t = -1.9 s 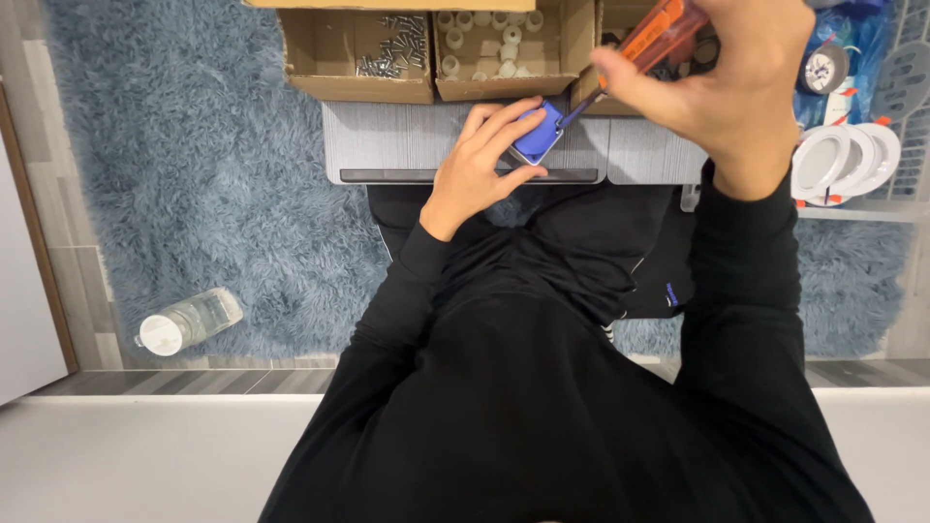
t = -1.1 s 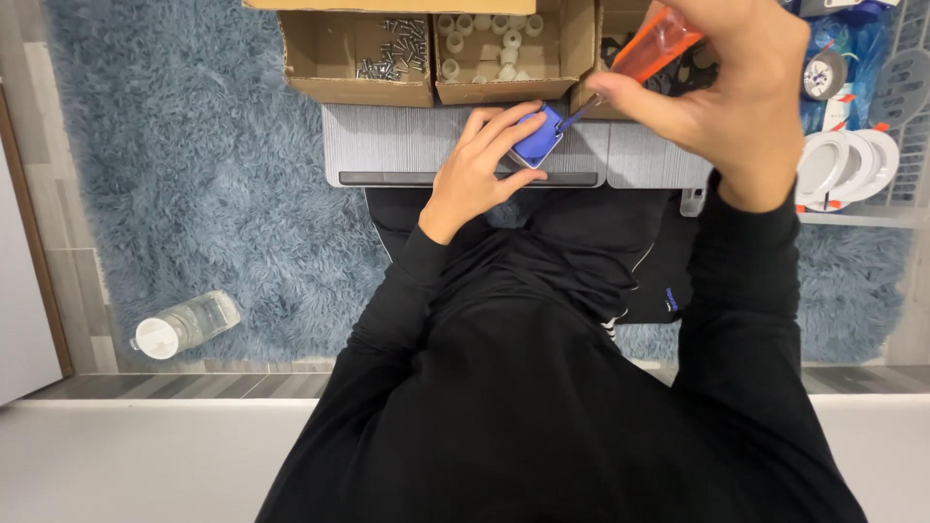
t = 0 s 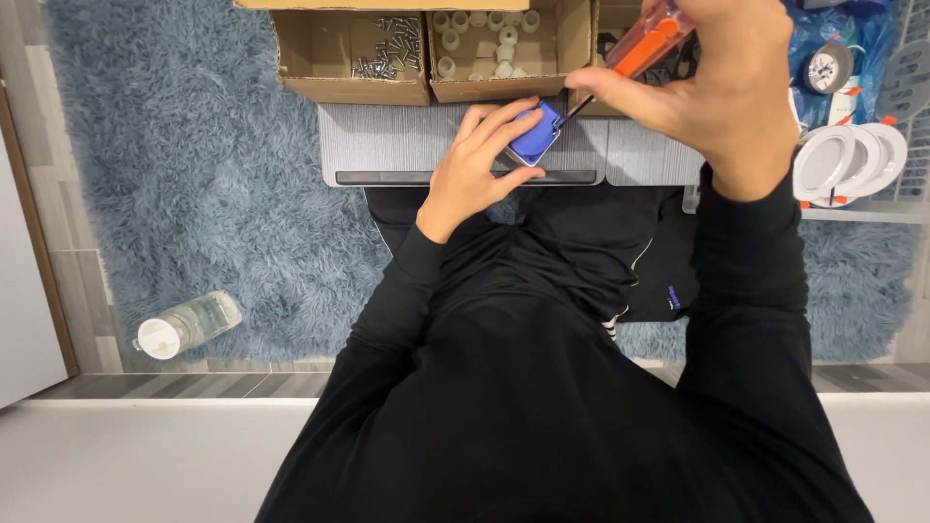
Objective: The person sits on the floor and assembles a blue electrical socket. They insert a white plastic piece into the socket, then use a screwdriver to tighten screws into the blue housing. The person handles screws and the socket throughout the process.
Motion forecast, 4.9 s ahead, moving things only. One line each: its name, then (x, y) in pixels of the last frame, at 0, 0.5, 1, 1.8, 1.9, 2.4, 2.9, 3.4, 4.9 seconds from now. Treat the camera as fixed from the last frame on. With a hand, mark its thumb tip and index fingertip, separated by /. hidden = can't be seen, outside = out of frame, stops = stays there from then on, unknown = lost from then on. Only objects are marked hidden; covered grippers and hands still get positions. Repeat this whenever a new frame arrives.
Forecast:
orange-handled screwdriver: (631, 61) (625, 67) (627, 73) (585, 64) (585, 66) (570, 68) (587, 72) (625, 108) (621, 41)
blue electrical socket: (533, 134) (533, 133) (531, 136) (512, 133) (514, 135) (514, 134) (515, 128) (545, 135) (527, 137)
small metal screw: (557, 125) (556, 124) (552, 126) (503, 125) (504, 126) (489, 121) (511, 115) hidden hidden
right hand: (569, 70)/(653, 33) (641, 61)/(626, 19) (586, 88)/(639, 1) (548, 66)/outside (545, 67)/outside (582, 80)/outside (567, 98)/outside (625, 116)/(626, 65) (666, 31)/outside

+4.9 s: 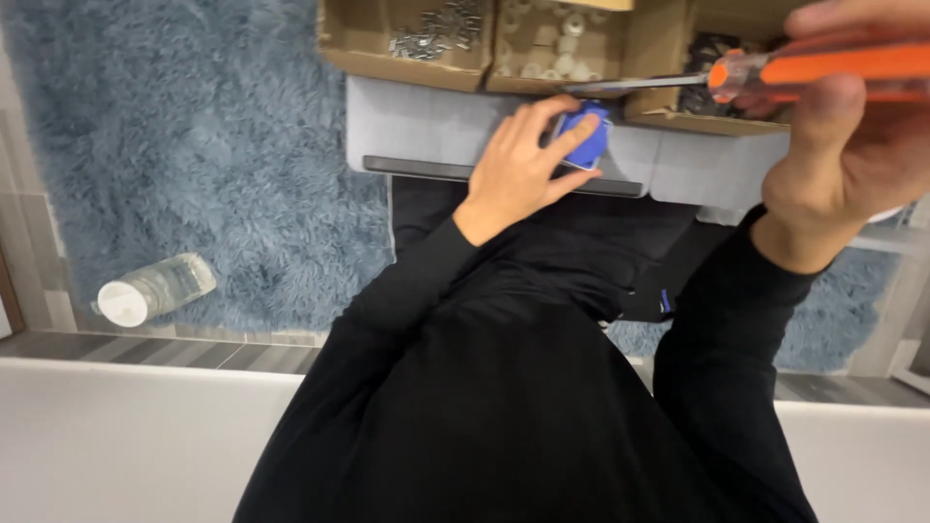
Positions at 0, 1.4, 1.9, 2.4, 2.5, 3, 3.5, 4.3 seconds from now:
orange-handled screwdriver: (763, 76) (554, 50) (635, 97) (659, 101) (658, 106) (659, 114) (660, 116) (731, 151)
blue electrical socket: (583, 138) hidden (601, 146) (611, 146) stops
small metal screw: hidden hidden (504, 28) (503, 17) (499, 19) (488, 28) (489, 31) (530, 79)
left hand: (599, 167)/(597, 114) (604, 166)/(586, 122) (610, 185)/(603, 120) (498, 78)/(478, 52) (487, 57)/(465, 26) (474, 28)/(476, 18) (467, 33)/(481, 16) (497, 66)/(519, 60)
right hand: (835, 83)/(805, 31) (546, 66)/(563, 33) (656, 116)/(705, 94) (686, 132)/(735, 122) (684, 134)/(736, 123) (696, 143)/(749, 130) (696, 145)/(750, 133) (772, 173)/(873, 141)

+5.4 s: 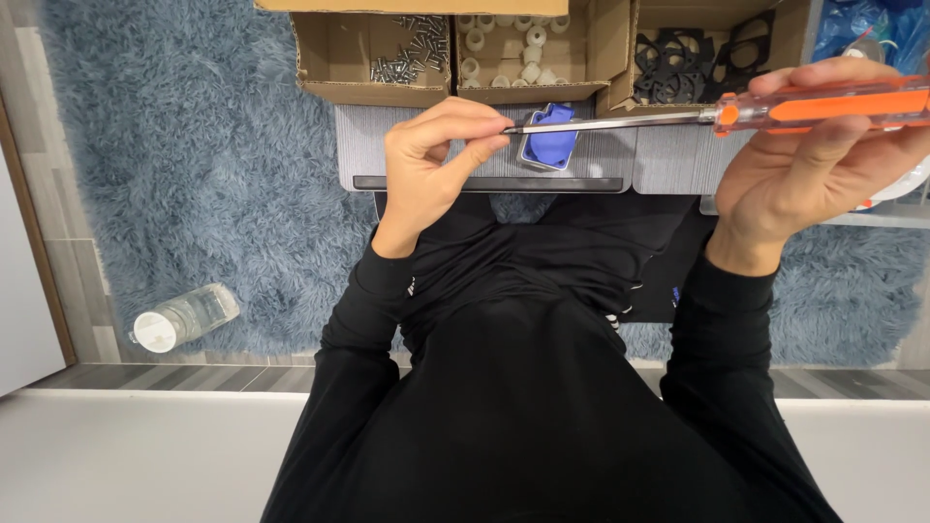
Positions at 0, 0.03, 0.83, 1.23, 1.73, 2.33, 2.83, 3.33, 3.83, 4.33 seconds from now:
orange-handled screwdriver: (748, 113) (748, 113) (760, 119) (735, 84) (705, 77) (689, 70) (692, 64) (695, 81) (679, 84) (685, 92)
small metal screw: (510, 131) (510, 132) (586, 172) (600, 133) stops
left hand: (507, 141)/(504, 131) (508, 142)/(505, 133) (538, 165)/(574, 141) (569, 166)/(572, 124) (574, 172)/(569, 126) stops
right hand: (864, 124)/outside (862, 124)/outside (808, 98)/outside (763, 68)/(881, 11) (704, 87)/outside (618, 83)/(728, 34) (658, 78)/(702, 37) (619, 68)/(743, 1) (658, 96)/(699, 8) (622, 115)/(701, 16)

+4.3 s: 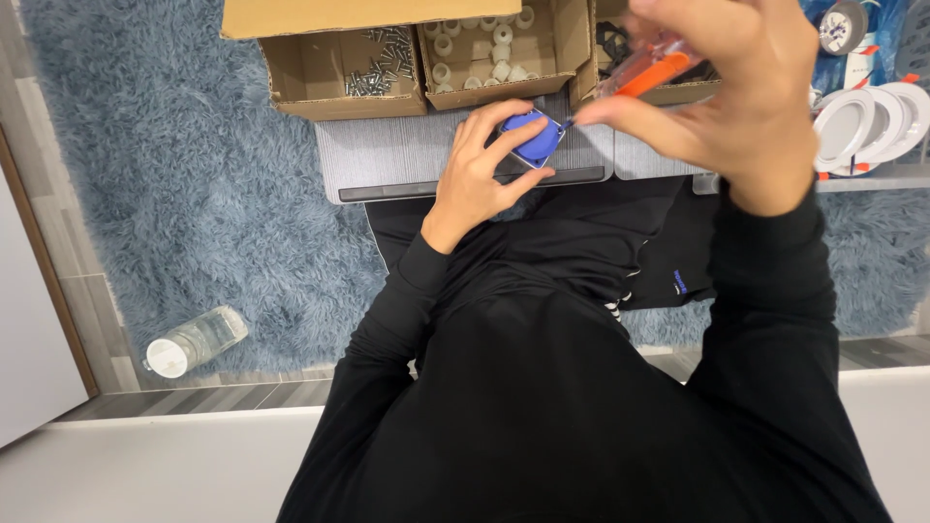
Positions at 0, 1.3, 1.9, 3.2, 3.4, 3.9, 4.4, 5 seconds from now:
orange-handled screwdriver: (636, 80) (621, 83) (633, 71) (625, 65) (631, 61) (635, 78) (628, 84) (628, 87)
right hand: (581, 108)/(641, 5) (632, 89)/outside (578, 75)/(646, 9) (637, 69)/outside (602, 74)/outside (609, 93)/outside (596, 88)/(641, 21) (641, 91)/(647, 0)

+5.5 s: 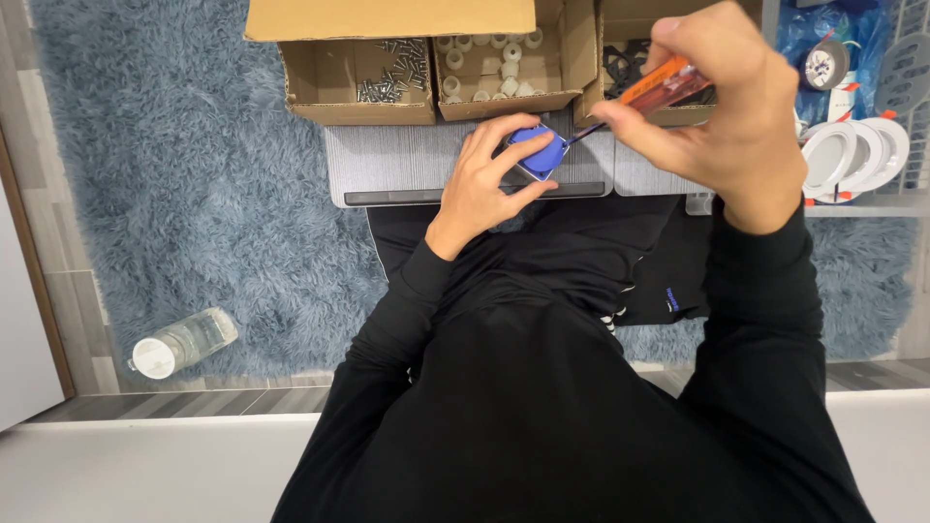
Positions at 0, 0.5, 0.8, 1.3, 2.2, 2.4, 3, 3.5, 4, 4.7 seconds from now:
orange-handled screwdriver: (642, 96) (676, 80) (567, 79) (459, 60) (460, 65) (482, 69) (543, 96) (594, 123) (606, 139) (631, 161)
blue electrical socket: (539, 151) (534, 149) (535, 146) (531, 157) (526, 157) (522, 139) (531, 140) stops
small metal screw: hidden hidden hidden hidden hidden (378, 50) (396, 59) (425, 87) (425, 111) (461, 144)
left hand: (556, 182)/(547, 135) (554, 180)/(546, 134) (553, 180)/(545, 134) (536, 160)/(531, 144) (538, 164)/(528, 145) (539, 166)/(534, 137) (483, 157)/(468, 127) (423, 104)/(392, 71) (427, 115)/(425, 106) (456, 145)/(452, 143)
right hand: (597, 99)/(667, 33) (723, 72)/(807, 3) (609, 85)/(674, 53) (467, 77)/(467, 57) (468, 80)/(472, 58) (497, 82)/(511, 58) (577, 113)/(614, 98) (645, 139)/(691, 120) (660, 155)/(705, 137) (676, 171)/(725, 154)

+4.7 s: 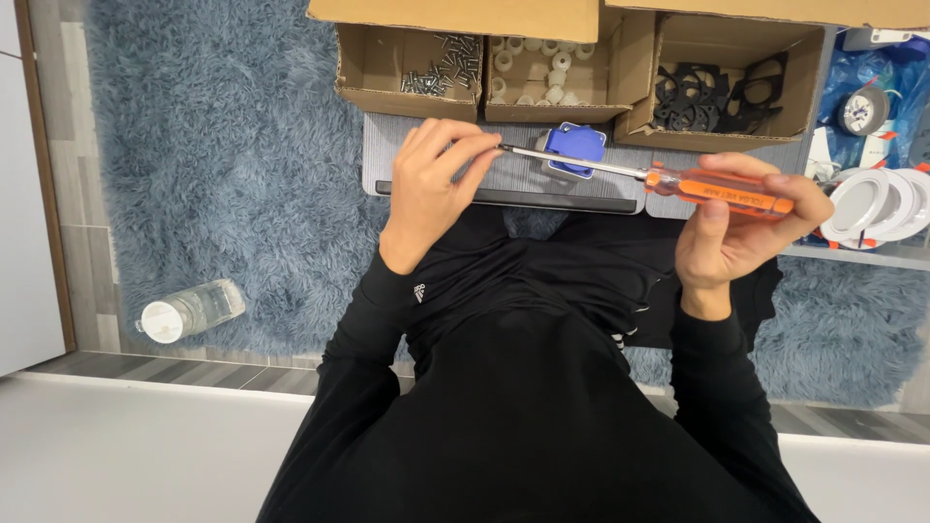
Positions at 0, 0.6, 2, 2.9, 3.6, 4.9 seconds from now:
orange-handled screwdriver: (674, 183) (747, 183) (731, 125) (703, 99) (705, 107) (704, 107)
small metal screw: (504, 147) (565, 185) (610, 157) stops
left hand: (498, 147)/(494, 144) (563, 195)/(559, 176) (583, 191)/(580, 140) stops
right hand: (721, 199)/(773, 187) (803, 184)/(915, 139) (755, 112)/(869, 41) (664, 75)/(770, 44) (688, 113)/(735, 65) (665, 101)/(758, 37)

